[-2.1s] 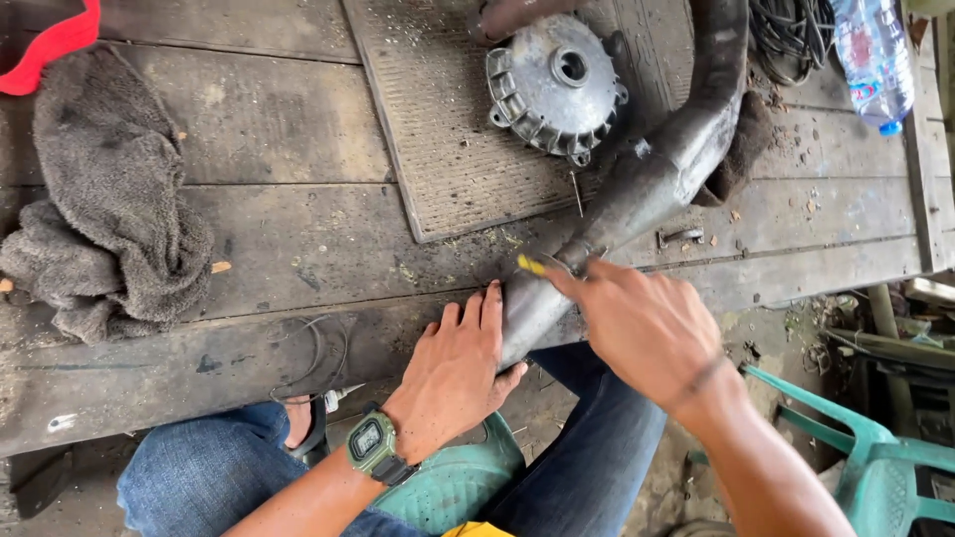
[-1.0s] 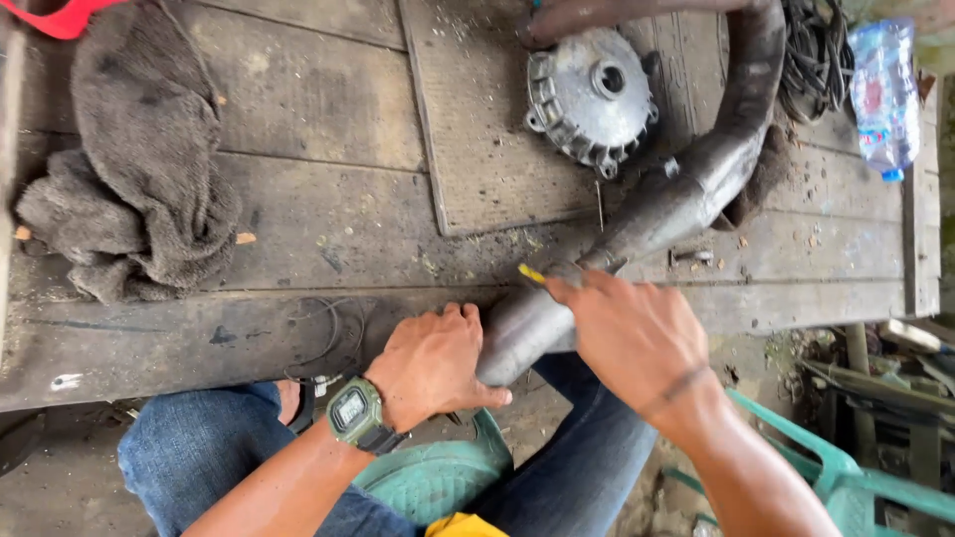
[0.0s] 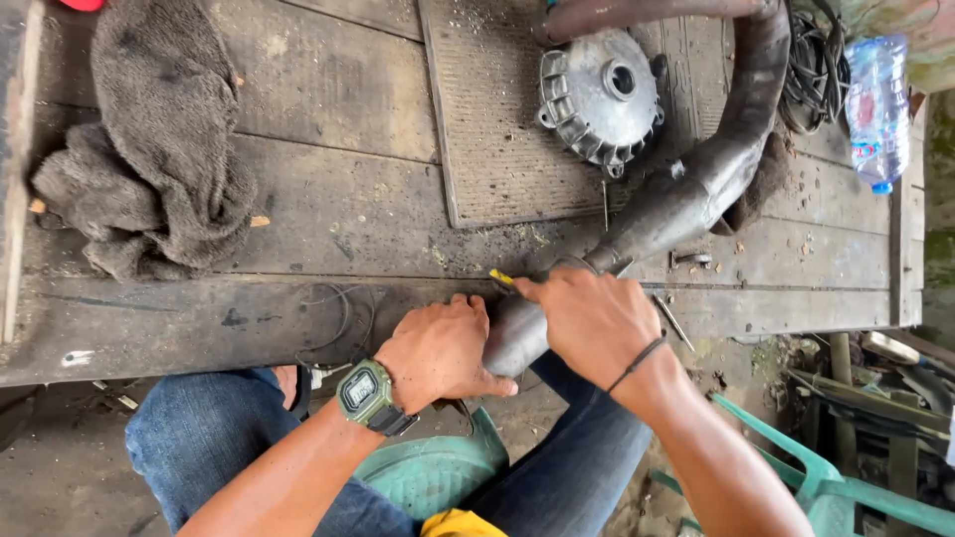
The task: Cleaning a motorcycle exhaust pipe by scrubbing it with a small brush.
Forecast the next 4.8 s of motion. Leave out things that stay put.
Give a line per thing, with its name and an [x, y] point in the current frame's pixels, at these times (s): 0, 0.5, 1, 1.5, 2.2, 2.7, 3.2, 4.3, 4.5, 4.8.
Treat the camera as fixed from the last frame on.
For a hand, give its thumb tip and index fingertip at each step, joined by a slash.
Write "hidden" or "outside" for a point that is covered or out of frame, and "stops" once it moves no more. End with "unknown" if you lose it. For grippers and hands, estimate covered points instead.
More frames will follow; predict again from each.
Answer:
small yellow brush: [506, 279] [577, 279] [583, 273] [593, 283] [586, 317] [615, 311] [630, 261] [611, 262] [638, 249] [598, 266]
curved metal exhaust pipe: [689, 194] [696, 197] [699, 202] [702, 199] [706, 202] [712, 204] [713, 202] [706, 204] [710, 207] [715, 209]
left hand: [511, 387]/[473, 308] [511, 390]/[471, 316] [513, 393]/[471, 316] [509, 392]/[472, 334] [509, 394]/[472, 334] [530, 390]/[468, 320] [528, 396]/[468, 318] [506, 391]/[469, 323] [504, 392]/[465, 330] [506, 392]/[466, 331]
right hand: [569, 304]/[520, 295] [644, 322]/[598, 312] [652, 315]/[596, 293] [632, 334]/[603, 290] [607, 365]/[598, 330] [621, 356]/[619, 325] [674, 310]/[641, 292] [672, 311]/[625, 264] [695, 307]/[656, 255] [650, 315]/[610, 267]

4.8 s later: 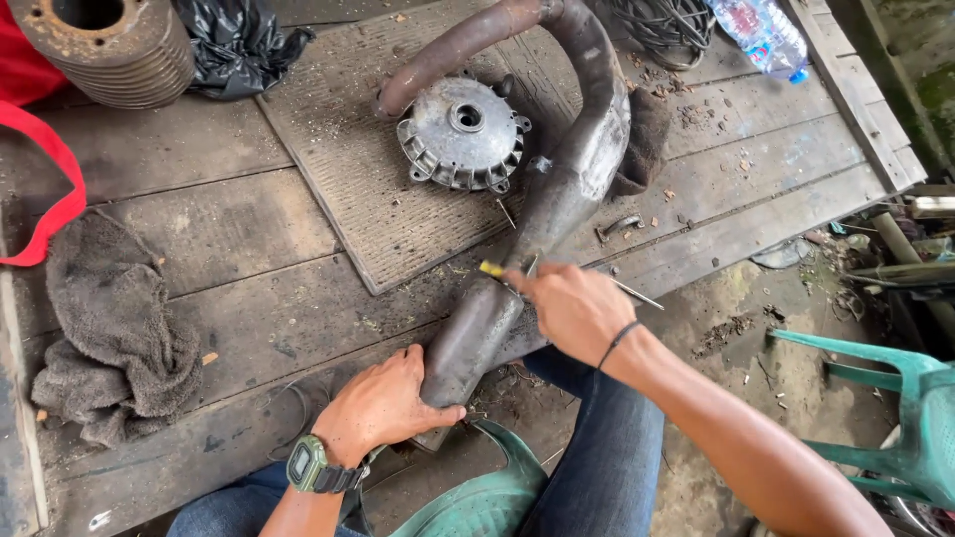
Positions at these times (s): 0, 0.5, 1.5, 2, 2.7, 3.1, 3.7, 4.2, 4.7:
small yellow brush: [495, 272] [551, 244] [586, 308] [514, 309] [553, 277] [489, 326] [488, 319] [487, 321] [479, 335]
curved metal exhaust pipe: [573, 179] [577, 180] [566, 210] [567, 210] [563, 212] [551, 215] stops
left hand: [462, 414]/[417, 375] [461, 413]/[416, 365] [400, 404]/[371, 316] [430, 414]/[392, 333] [428, 410]/[380, 349] [428, 410]/[381, 349] [430, 410]/[384, 344] stops
right hand: [556, 294]/[510, 268] [589, 279]/[564, 247] [593, 342]/[594, 307] [534, 338]/[519, 330] [569, 304]/[556, 297] [497, 352]/[487, 367] [493, 345]/[469, 355] [489, 348]/[469, 361] [475, 362]/[467, 380]

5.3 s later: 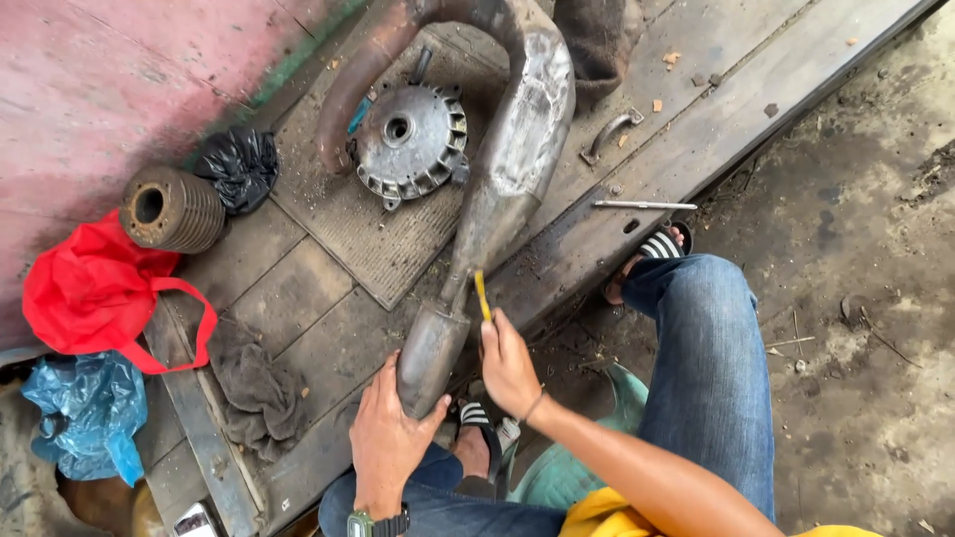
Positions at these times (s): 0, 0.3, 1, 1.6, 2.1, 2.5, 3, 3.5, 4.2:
small yellow brush: [483, 297] [480, 293] [488, 282] [490, 291] [490, 288] [489, 294] [510, 258] [529, 231] [534, 232]
right hand: [485, 322]/[479, 324] [483, 317]/[479, 330] [487, 307]/[484, 324] [489, 319]/[492, 300] [488, 311]/[484, 335] [490, 317]/[486, 342] [511, 284]/[504, 297] [521, 267]/[507, 276] [531, 249]/[519, 270]

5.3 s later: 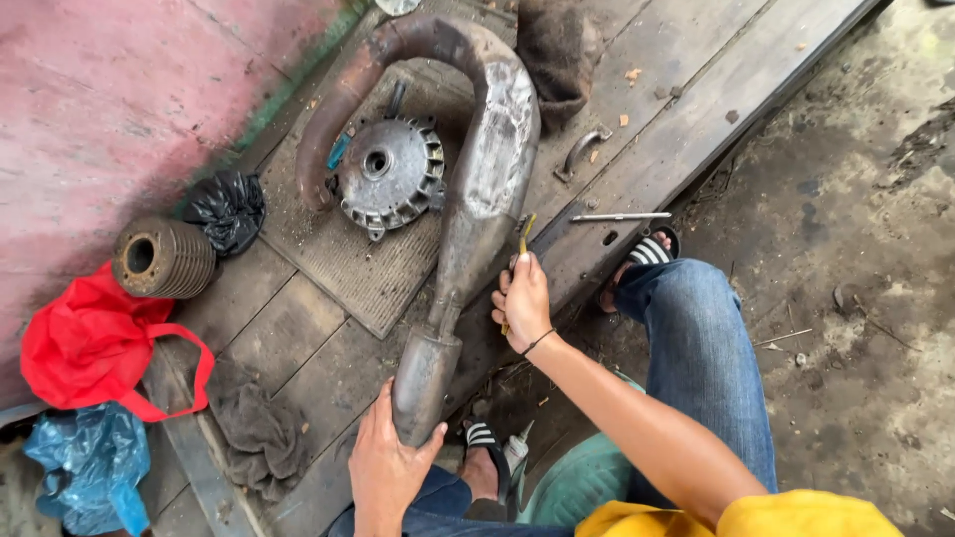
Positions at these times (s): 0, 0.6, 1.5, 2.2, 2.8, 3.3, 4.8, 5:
small yellow brush: [524, 239] [514, 246] [479, 284] [506, 252] [515, 238] [510, 242] [508, 255] [500, 258]
right hand: [525, 254]/[512, 272] [514, 263]/[503, 284] [487, 306]/[491, 323] [520, 264]/[534, 278] [522, 264]/[535, 273] [516, 268]/[524, 281] [514, 280]/[518, 294] [504, 286]/[512, 299]

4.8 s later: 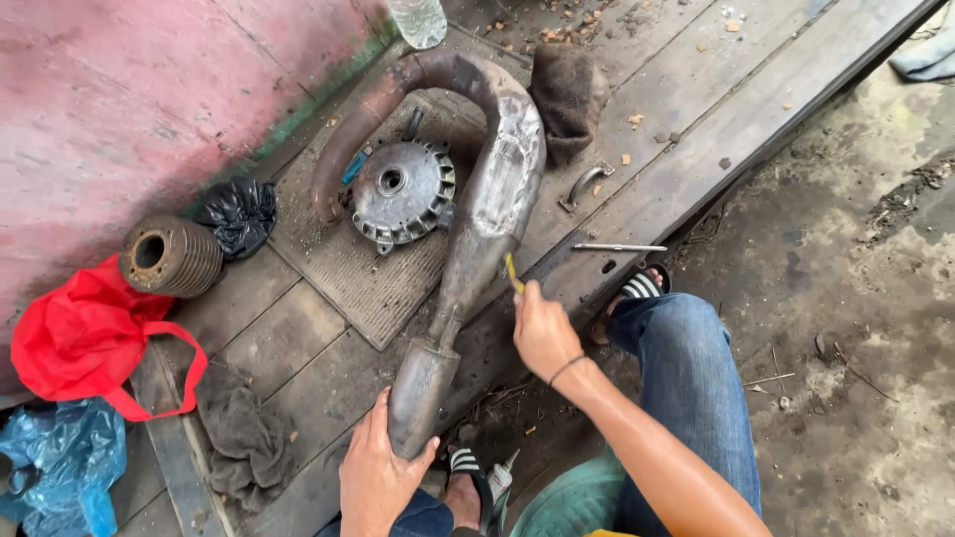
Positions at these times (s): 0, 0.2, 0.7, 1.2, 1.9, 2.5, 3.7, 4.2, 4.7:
small yellow brush: [513, 274] [505, 276] [506, 257] [511, 241] [474, 283] [463, 298] [463, 269] [448, 302] [445, 323]
curved metal exhaust pipe: [495, 209] [493, 206] [494, 208] [490, 205] [493, 206] [489, 206] [472, 208] [465, 217] [464, 220]
left hand: [436, 436]/[386, 387] [434, 436]/[385, 386] [435, 437]/[386, 387] [435, 438]/[385, 389] [436, 437]/[386, 387] [465, 447]/[412, 402] [472, 443]/[418, 401] stops
right hand: [518, 298]/[520, 312] [508, 303]/[514, 317] [514, 280]/[521, 297] [531, 269]/[519, 235] [509, 305]/[492, 287] [522, 310]/[484, 285] [502, 250]/[483, 252] [489, 289]/[487, 286] [472, 307]/[496, 309]

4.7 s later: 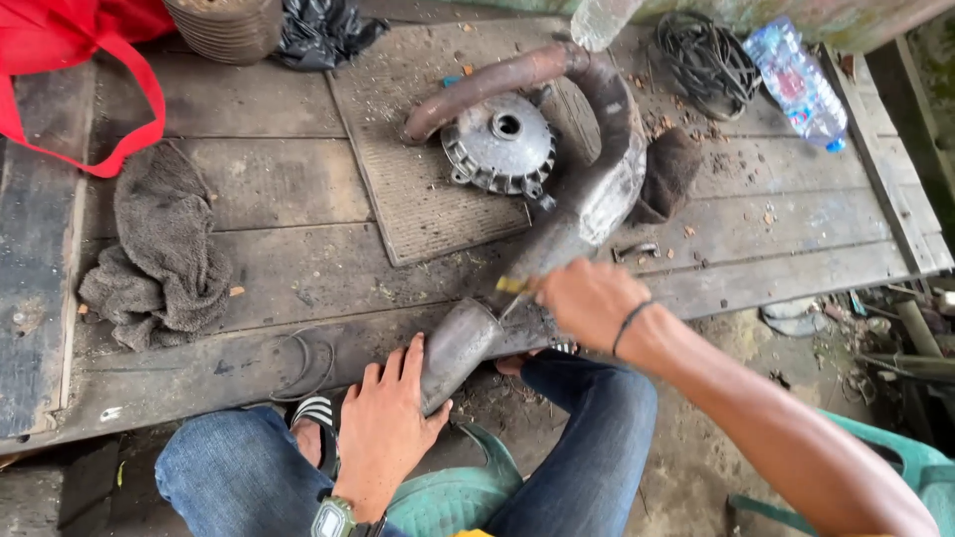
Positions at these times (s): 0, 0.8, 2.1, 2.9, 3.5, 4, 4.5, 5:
small yellow brush: [513, 285] [510, 297] [500, 293] [495, 303] [472, 291] [491, 302] [502, 311] [503, 311]
right hand: [559, 290]/[568, 303] [564, 302]/[560, 320] [571, 307]/[516, 284] [556, 315]/[516, 301] [519, 299]/[491, 289] [539, 312]/[518, 306] [503, 362]/[525, 306] [568, 335]/[526, 305]

